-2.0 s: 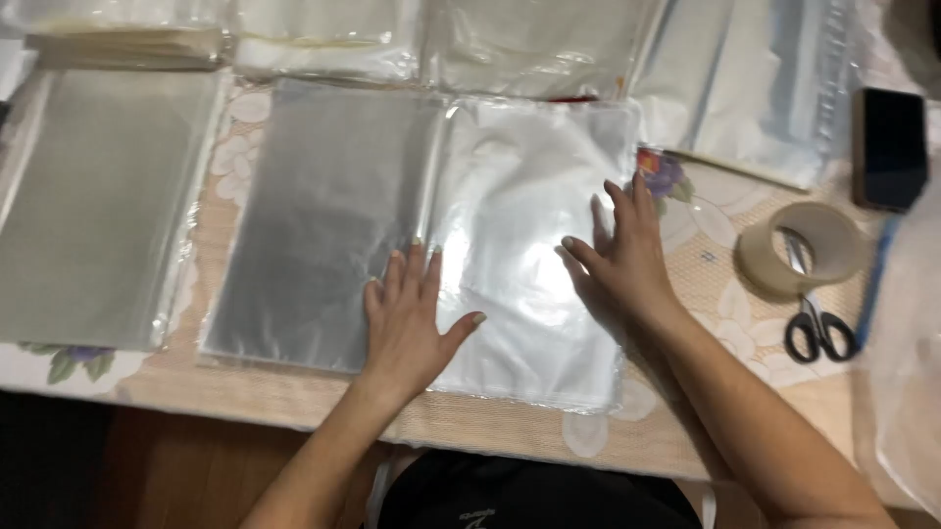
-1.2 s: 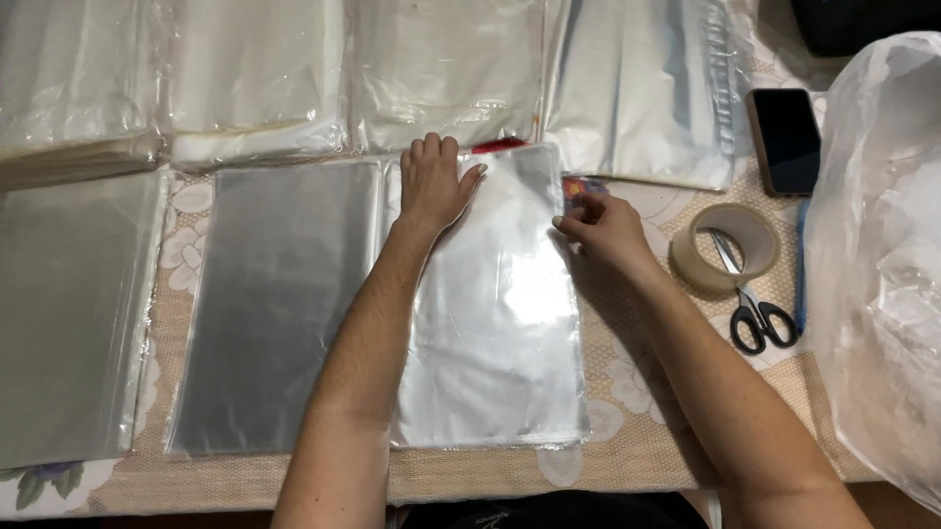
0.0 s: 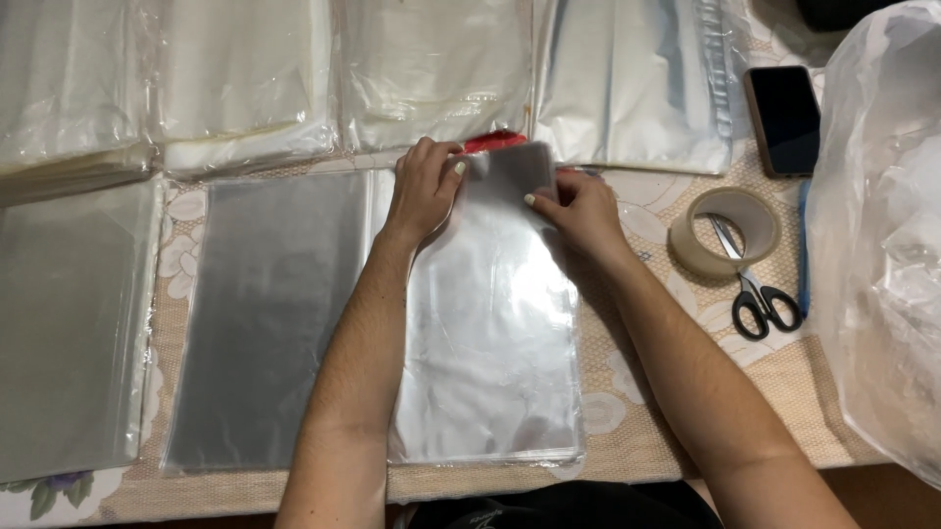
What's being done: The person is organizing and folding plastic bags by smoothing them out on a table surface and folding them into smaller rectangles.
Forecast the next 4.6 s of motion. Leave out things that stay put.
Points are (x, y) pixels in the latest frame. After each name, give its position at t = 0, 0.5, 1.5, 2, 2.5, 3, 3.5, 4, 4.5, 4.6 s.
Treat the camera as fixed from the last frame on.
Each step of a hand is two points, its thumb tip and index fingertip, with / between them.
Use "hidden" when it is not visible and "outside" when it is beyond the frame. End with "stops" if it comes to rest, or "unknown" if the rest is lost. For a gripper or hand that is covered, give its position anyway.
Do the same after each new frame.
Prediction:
wide clear plastic bag with center crease: (488, 312) (487, 310) (493, 310) (491, 309) (423, 315) (424, 318) (424, 322) (430, 309) stops
bundle of translucent plastic bags: (437, 66) (437, 66) (437, 66) (437, 66) (437, 66) (437, 66) (437, 66) (437, 66) (434, 29) (434, 31)
left hand: (460, 164)/(461, 153) (465, 163)/(456, 160) (457, 125)/(426, 172) (423, 153)/(369, 187) (258, 221)/(227, 227) (265, 283)/(249, 260) (257, 326)/(250, 308) (301, 211)/(296, 198) (350, 70)/(354, 54) (352, 91)/(355, 68)
right hand: (524, 197)/(538, 193) (554, 196)/(557, 201) (571, 183)/(562, 173) (575, 173)/(571, 165) (583, 186)/(576, 178) (577, 195)/(596, 150) (581, 196)/(598, 153) (507, 180)/(510, 125) (474, 81)/(505, 47) (480, 88)/(510, 45)

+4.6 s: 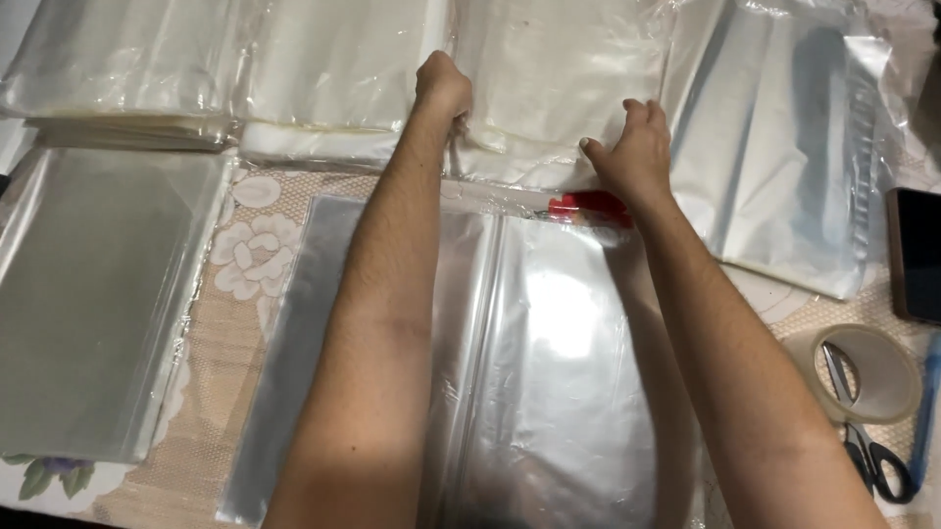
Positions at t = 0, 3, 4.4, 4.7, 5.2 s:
bundle of translucent plastic bags: (556, 73) (347, 358) (327, 366) (330, 355) (339, 337)
left hand: (446, 111)/(454, 87) (212, 399)/(185, 401) (226, 383)/(238, 356) (218, 382)/(215, 380) (231, 362)/(214, 353)

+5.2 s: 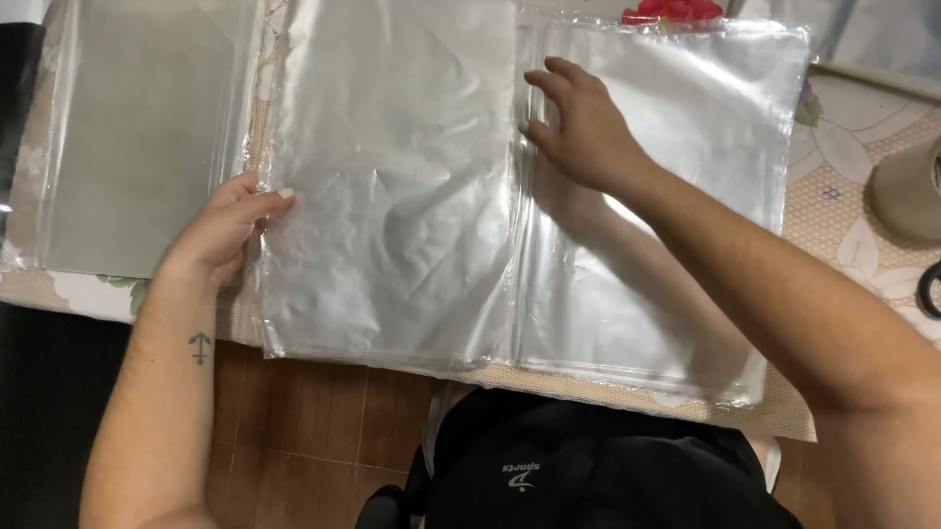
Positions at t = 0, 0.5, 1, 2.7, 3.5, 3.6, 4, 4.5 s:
bundle of translucent plastic bags: (394, 169) (399, 173) (389, 177) (600, 162) (693, 253) (688, 255) (672, 264) (678, 253)
left hand: (290, 192)/(272, 187) (298, 188)/(297, 184) (294, 184)/(297, 184) (443, 126)/(458, 90) (543, 424)/(536, 348) (537, 438)/(536, 357) (515, 403)/(519, 400) (514, 424)/(512, 400)
right hand: (526, 133)/(531, 79) (541, 119)/(552, 88) (466, 99)/(485, 94) unknown

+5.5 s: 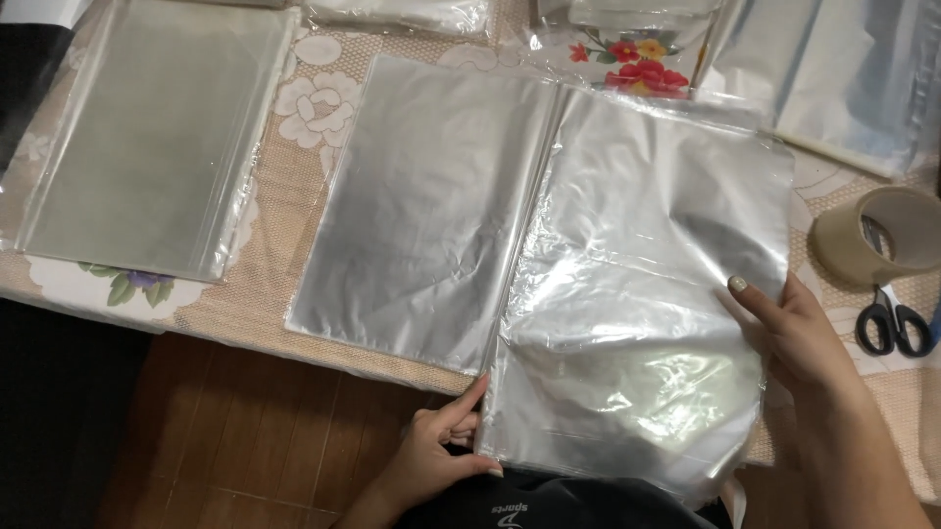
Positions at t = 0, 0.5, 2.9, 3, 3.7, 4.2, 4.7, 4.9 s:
bundle of translucent plastic bags: (640, 294) (623, 290) outside outside stops
glossy clear plastic bag with lengthwise folds: (831, 76) (831, 76) (831, 76) (831, 76) (811, 48) (816, 53) (829, 26) (714, 85)
left hand: (500, 471)/(484, 377) (470, 273)/(463, 234) outside outside (724, 44)/(701, 53) (805, 2)/(783, 7) outside (704, 13)/outside

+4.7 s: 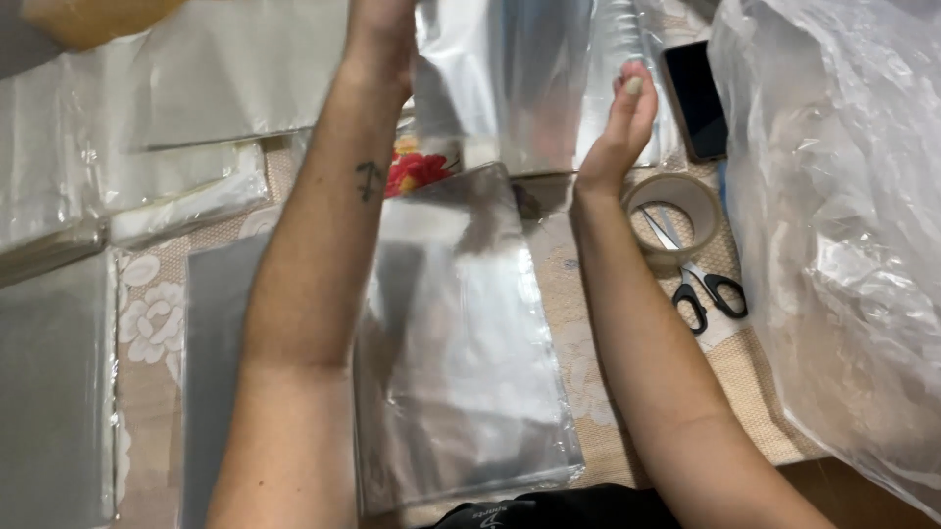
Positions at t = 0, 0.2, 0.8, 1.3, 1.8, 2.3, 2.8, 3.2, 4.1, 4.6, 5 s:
glossy clear plastic bag with lengthwise folds: (507, 73) (419, 178) (403, 355) (405, 347) (417, 338) (428, 331) (406, 335) (379, 350) (418, 348) (323, 347) (332, 353)
left hand: (412, 14)/outside (327, 162)/(311, 119) (364, 422)/(337, 384) (354, 497)/(351, 447) (360, 265)/(336, 232) (368, 239)/(352, 187) (424, 288)/(452, 284) (409, 277)/(433, 267) (453, 336)/(420, 329) (177, 375)/(175, 351) (204, 385)/(200, 378)
right hand: (633, 81)/(629, 60) (609, 85)/(503, 66) (464, 306)/(466, 280) (495, 294)/(500, 272) (471, 302)/(472, 276) (492, 294)/(493, 273) (449, 328)/(430, 281) (419, 370)/(411, 299) (467, 287)/(457, 270) (503, 281)/(494, 276) (514, 283)/(519, 292)

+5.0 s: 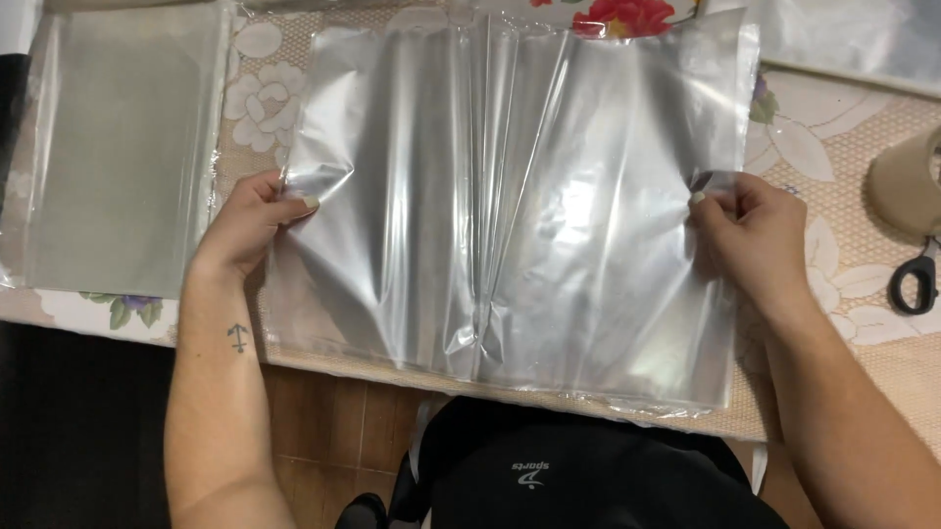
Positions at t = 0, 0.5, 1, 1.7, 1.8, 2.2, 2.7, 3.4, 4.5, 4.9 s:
glossy clear plastic bag with lengthwise folds: (500, 213) (497, 208) (494, 210) (443, 216) (440, 212) (431, 189) (433, 228) (483, 217) (473, 214) (498, 208)
left hand: (315, 207)/(311, 197) (312, 204)/(309, 190) (312, 203)/(310, 196) (443, 39)/(428, 22) (407, 46)/(385, 26) (300, 92)/(318, 90) (291, 164)/(370, 138) (480, 202)/(390, 116) (315, 197)/(323, 184) (297, 182)/(312, 179)
right hand: (708, 204)/(711, 216) (489, 237)/(489, 190) (434, 94)/(481, 83) (477, 57)/(473, 60) (482, 56)/(478, 57) (512, 46)/(504, 39) (395, 96)/(402, 117) (437, 149)/(438, 162) (589, 174)/(581, 161) (693, 196)/(703, 163)

